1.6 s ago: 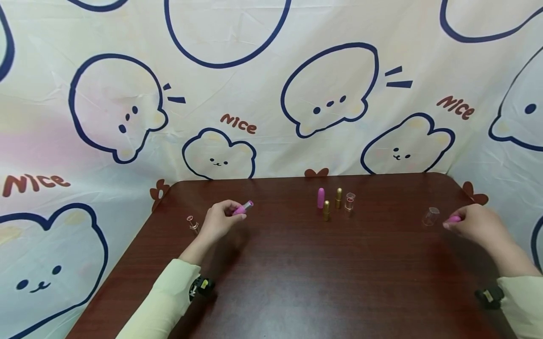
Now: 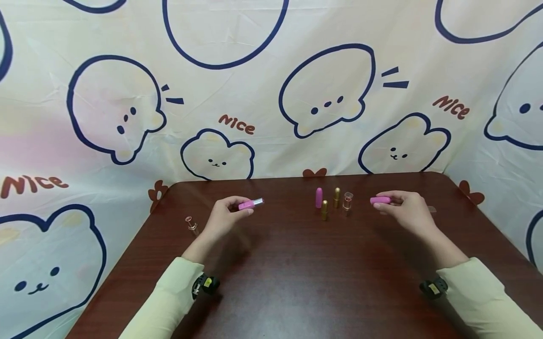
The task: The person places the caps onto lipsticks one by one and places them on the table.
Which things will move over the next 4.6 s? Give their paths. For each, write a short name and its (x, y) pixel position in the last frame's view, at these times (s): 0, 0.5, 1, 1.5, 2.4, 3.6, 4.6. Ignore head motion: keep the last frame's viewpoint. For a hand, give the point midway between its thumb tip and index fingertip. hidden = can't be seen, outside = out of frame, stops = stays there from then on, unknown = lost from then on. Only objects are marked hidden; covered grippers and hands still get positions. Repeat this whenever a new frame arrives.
pink lipstick base with silver tube: (250, 203) (255, 203) (260, 203) (266, 201) (280, 203) (285, 207) (286, 211)
pink lipstick cap: (380, 200) (359, 197) (338, 197) (326, 199) (314, 201) (302, 206) (303, 209)
left hand: (246, 206) (251, 205) (255, 204) (261, 203) (276, 204) (285, 209) (287, 212)
right hand: (371, 199) (349, 198) (328, 197) (315, 199) (303, 202) (292, 207) (293, 210)

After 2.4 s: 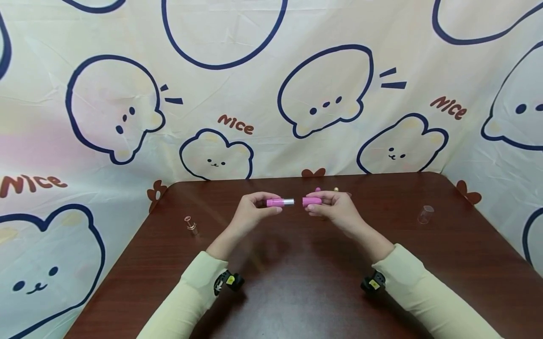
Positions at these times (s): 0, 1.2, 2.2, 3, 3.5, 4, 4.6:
pink lipstick base with silver tube: (279, 202) (284, 207) (285, 211) (317, 202) (333, 203) (335, 212) (334, 219)
pink lipstick cap: (312, 201) (301, 206) (301, 209) (332, 198) (347, 197) (343, 205) (338, 210)
left hand: (275, 204) (284, 208) (285, 212) (250, 223) (224, 230) (206, 233) (189, 234)
right hand: (301, 201) (291, 206) (291, 209) (321, 198) (335, 200) (334, 208) (330, 211)

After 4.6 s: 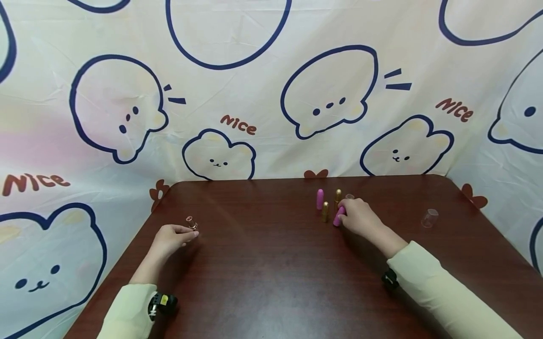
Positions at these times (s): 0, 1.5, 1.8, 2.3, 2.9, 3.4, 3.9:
left hand: (190, 234) (190, 230) (191, 230) (191, 231) (192, 230) (194, 225) (197, 224)
right hand: (333, 213) (331, 213) (337, 209) (355, 202) (381, 203) (410, 204) (425, 207)

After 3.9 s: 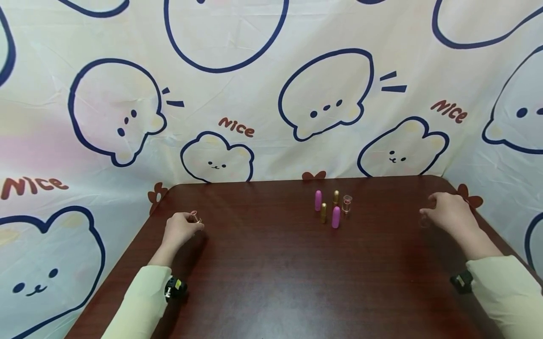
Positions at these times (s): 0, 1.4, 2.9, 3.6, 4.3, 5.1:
rose-gold metallic lipstick base: (196, 218) (216, 210) (242, 202) (256, 205) (268, 206) (281, 208)
clear lipstick cap: (425, 220) (427, 218) (386, 203) (362, 200) (338, 203) (314, 205)
left hand: (196, 226) (212, 217) (237, 209) (252, 209) (263, 210) (275, 213)
right hand: (421, 207) (422, 222) (383, 202) (361, 199) (334, 203) (310, 205)

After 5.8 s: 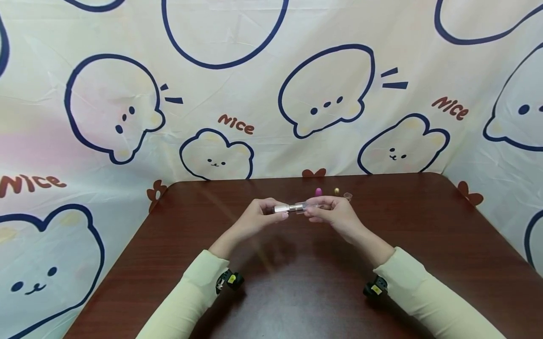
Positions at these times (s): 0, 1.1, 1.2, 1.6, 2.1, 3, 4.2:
rose-gold metallic lipstick base: (288, 208) (289, 210) (289, 210) (288, 213) (287, 214) (293, 216) (303, 224)

